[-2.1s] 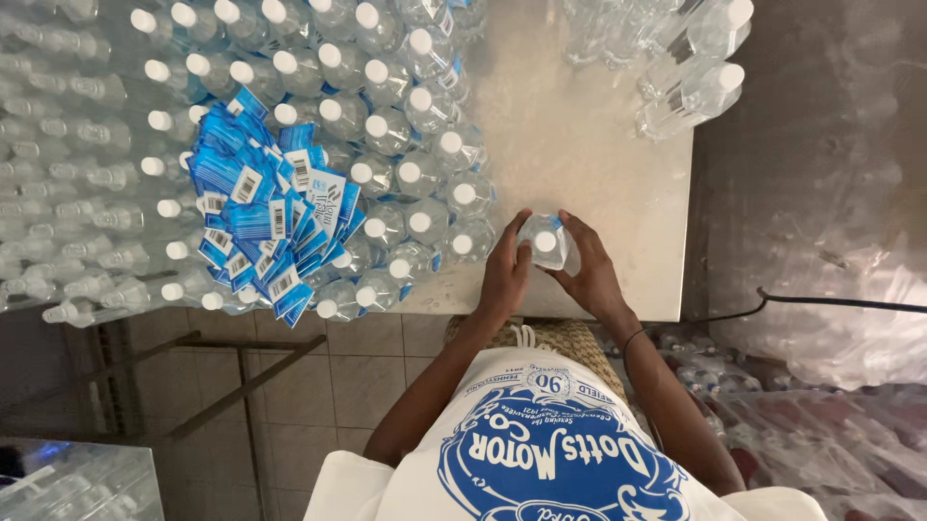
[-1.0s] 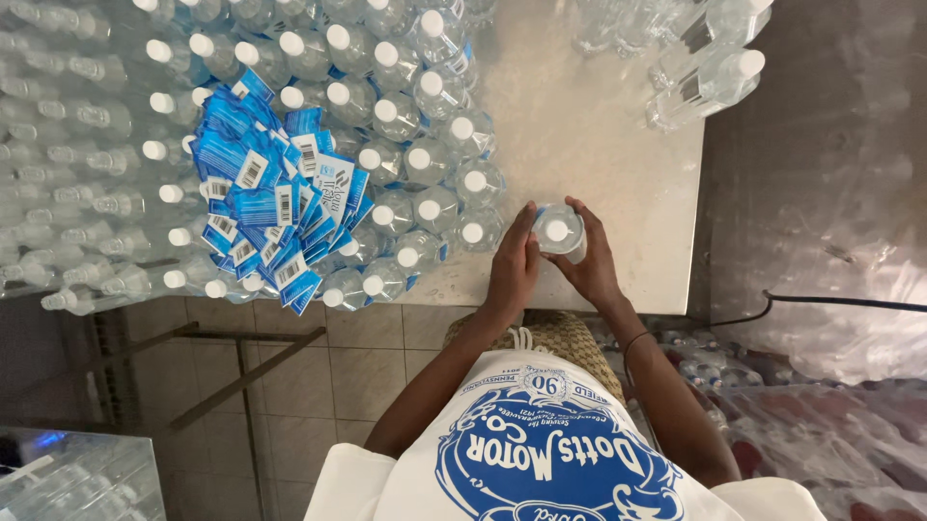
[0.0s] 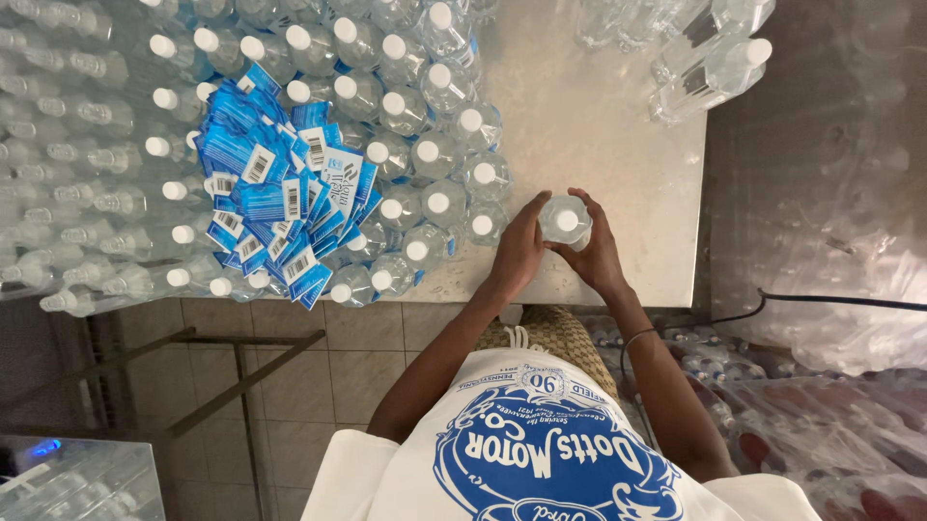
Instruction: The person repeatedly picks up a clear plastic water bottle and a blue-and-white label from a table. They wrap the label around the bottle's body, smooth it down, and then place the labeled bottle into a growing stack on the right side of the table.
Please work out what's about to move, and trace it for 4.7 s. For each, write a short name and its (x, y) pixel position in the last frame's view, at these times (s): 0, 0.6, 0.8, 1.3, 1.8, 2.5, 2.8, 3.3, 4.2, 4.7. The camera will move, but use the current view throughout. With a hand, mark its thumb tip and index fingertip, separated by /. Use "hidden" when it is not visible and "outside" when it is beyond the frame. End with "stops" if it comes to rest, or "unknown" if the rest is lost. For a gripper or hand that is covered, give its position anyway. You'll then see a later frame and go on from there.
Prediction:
clear water bottle with white cap: (563, 223) (563, 222) (562, 222) (516, 276) (471, 265) (464, 266) stops
clear water bottle with white cap: (711, 81) (711, 81) (711, 81) (711, 81) (711, 81) (687, 102) (632, 171) stops
blue-and-white sleeve label: (571, 240) (569, 241) (567, 240) (511, 272) hidden hidden hidden hidden hidden hidden
blue-and-white sleeve label: hidden hidden hidden hidden (234, 267) (368, 264) (521, 252) (556, 262) (547, 245) (551, 253)
left hand: (537, 221)/(549, 191) (538, 227)/(547, 190) (538, 228)/(545, 192) (459, 321)/(474, 309) (258, 287)/(246, 258) (342, 273)/(311, 249) (497, 250)/(500, 240) (551, 250)/(543, 252) (545, 245)/(536, 209) (552, 241)/(547, 229)
right hand: (540, 245)/(579, 190) (541, 245)/(578, 191) (542, 251)/(577, 193) (527, 296)/(528, 249) (484, 287)/(503, 250) (649, 117)/(738, 97) (595, 184)/(664, 163) (577, 266)/(577, 225) (583, 240)/(576, 237) (566, 259)/(579, 249)

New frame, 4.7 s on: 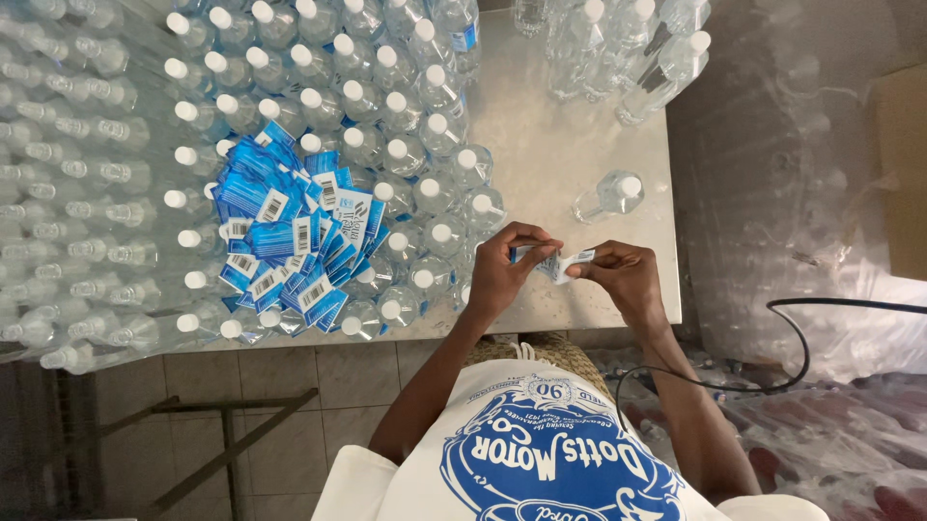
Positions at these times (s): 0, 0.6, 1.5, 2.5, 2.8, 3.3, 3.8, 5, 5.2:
blue-and-white sleeve label: (553, 262) (552, 256) (551, 273) (582, 271) (601, 255) (633, 192) (635, 194) (628, 206) (631, 210)
left hand: (555, 248)/(549, 238) (556, 243)/(547, 240) (553, 250)/(548, 231) (563, 227)/(576, 213) (598, 220)/(602, 204) (633, 163)/(627, 151) (620, 183)/(631, 161) (605, 187)/(611, 165) (601, 192)/(612, 162)
right hand: (567, 268)/(577, 258) (576, 252)/(565, 235) (584, 261)/(562, 239) (616, 239)/(601, 250) (638, 242)/(625, 219) (653, 176)/(653, 164) (662, 177)/(652, 166) (604, 221)/(648, 176) (601, 218)/(649, 171)

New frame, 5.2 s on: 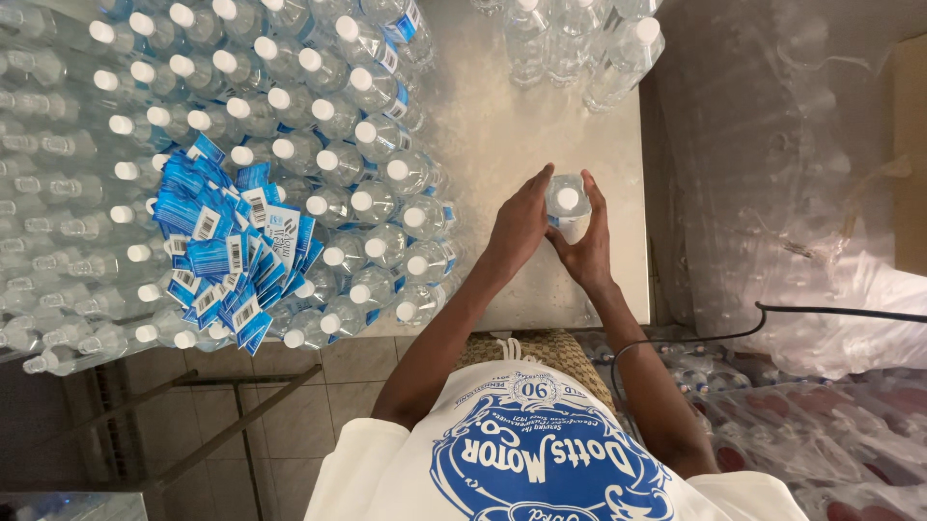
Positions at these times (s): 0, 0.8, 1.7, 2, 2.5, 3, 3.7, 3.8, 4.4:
left hand: (541, 198)/(552, 165) (557, 223)/(539, 178) (556, 218)/(553, 177) (551, 217)/(551, 175) (540, 205)/(547, 176) (538, 196)/(546, 172) (549, 225)/(534, 182) (556, 227)/(533, 189) (535, 218)/(536, 179)
right hand: (539, 227)/(588, 177) (550, 228)/(600, 181) (565, 230)/(574, 217) (565, 234)/(581, 224) (545, 231)/(597, 162) (542, 229)/(582, 172) (545, 229)/(580, 174) (553, 233)/(584, 175) (550, 230)/(587, 179)

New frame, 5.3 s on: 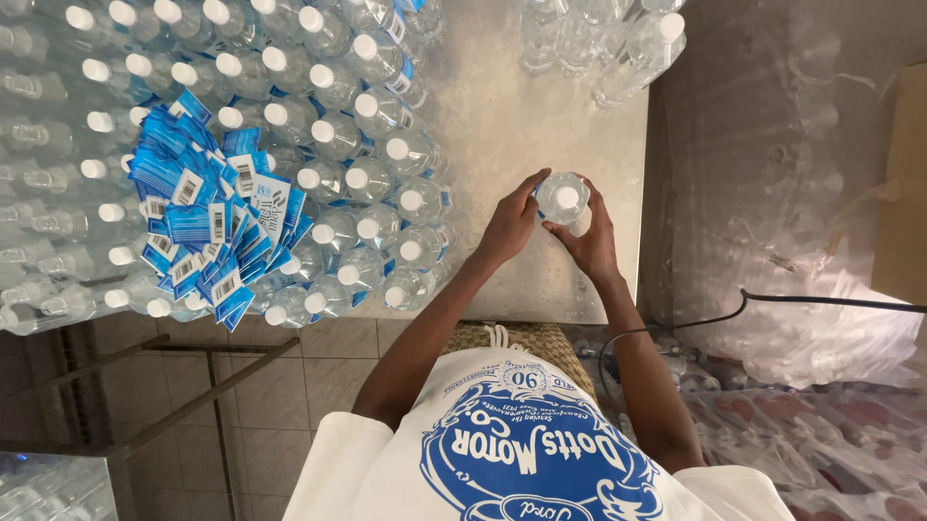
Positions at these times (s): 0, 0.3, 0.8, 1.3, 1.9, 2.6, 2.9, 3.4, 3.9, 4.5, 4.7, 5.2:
blue-and-white sleeve label: (574, 220) (574, 220) (575, 222) (575, 221) (574, 217) (580, 210) (565, 209) (577, 211) (563, 221) (557, 213) (565, 209) (562, 204)
left hand: (531, 204)/(549, 171) (539, 217)/(547, 172) (555, 230)/(541, 177) (551, 227)/(542, 176) (529, 194)/(537, 172) (535, 163)/(556, 161) (541, 182)/(555, 161) (572, 218)/(552, 163) (529, 226)/(514, 193) (534, 228)/(528, 212) (538, 222)/(536, 215) (537, 222)/(539, 218)
right hand: (537, 226)/(585, 175) (537, 223)/(584, 174) (548, 230)/(589, 172) (550, 227)/(587, 172) (546, 233)/(581, 187) (553, 226)/(575, 174) (590, 188)/(586, 167) (557, 218)/(576, 170) (546, 234)/(579, 181) (526, 244)/(559, 198) (534, 241)/(571, 194) (532, 238)/(570, 196)

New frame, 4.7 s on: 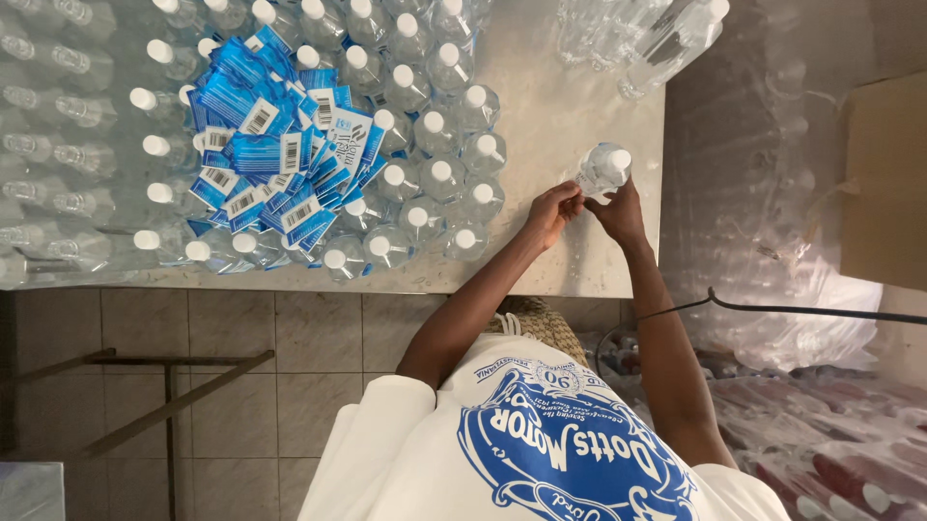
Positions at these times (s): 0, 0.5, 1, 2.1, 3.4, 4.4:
clear water bottle with white cap: (604, 171) (603, 165) (593, 171) (594, 175) (485, 64) (485, 64)
clear water bottle with white cap: (674, 48) (674, 48) (674, 48) (674, 48) (674, 48) (603, 134)
blue-and-white sleeve label: (597, 181) (595, 175) (584, 179) (589, 187) (490, 90) (490, 90)
blue-and-white sleeve label: (242, 106) (242, 106) (242, 106) (242, 106) (242, 106) (275, 141)
left hand: (578, 187)/(574, 182) (580, 184)/(579, 183) (578, 167)/(570, 146) (590, 190)/(579, 148) (280, 185)/(268, 152) (283, 128)/(260, 128)
right hand: (582, 198)/(618, 154) (580, 195)/(615, 156) (611, 191)/(621, 162) (597, 203)/(622, 159) (547, 157)/(541, 143) (577, 150)/(624, 118)

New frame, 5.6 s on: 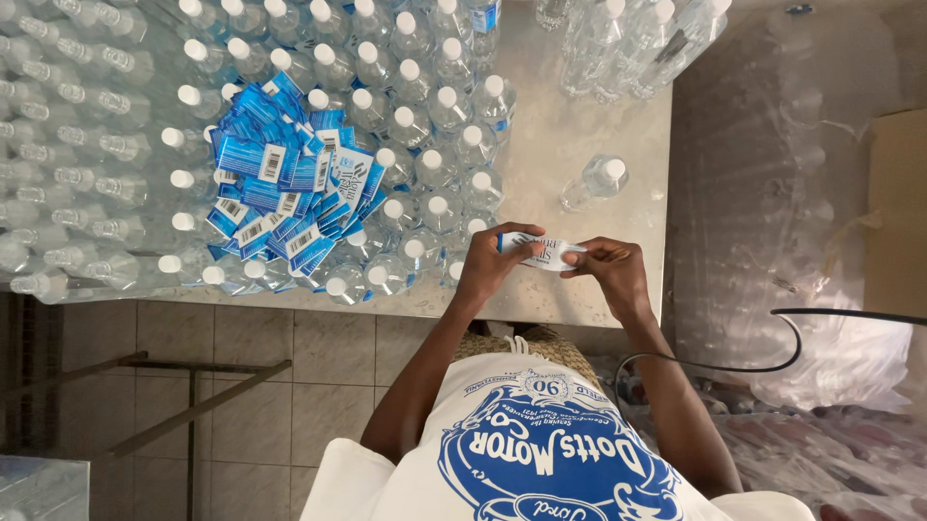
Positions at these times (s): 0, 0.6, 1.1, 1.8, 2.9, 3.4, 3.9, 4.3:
blue-and-white sleeve label: (542, 252) (554, 254) (551, 249) (593, 253) (592, 237) (582, 226) (593, 228) (599, 230)
left hand: (542, 247)/(539, 229) (553, 238)/(550, 237) (560, 244)/(551, 227) (586, 255)/(594, 237) (569, 231)/(558, 188) (575, 208)/(571, 180) (568, 205)/(573, 184) (573, 198)/(582, 181)
right hand: (562, 256)/(567, 252) (568, 255)/(566, 254) (563, 258)/(576, 261) (594, 231)/(610, 255) (588, 255)/(615, 263) (627, 239)/(608, 227) (639, 243)/(624, 214) (634, 246)/(623, 221)

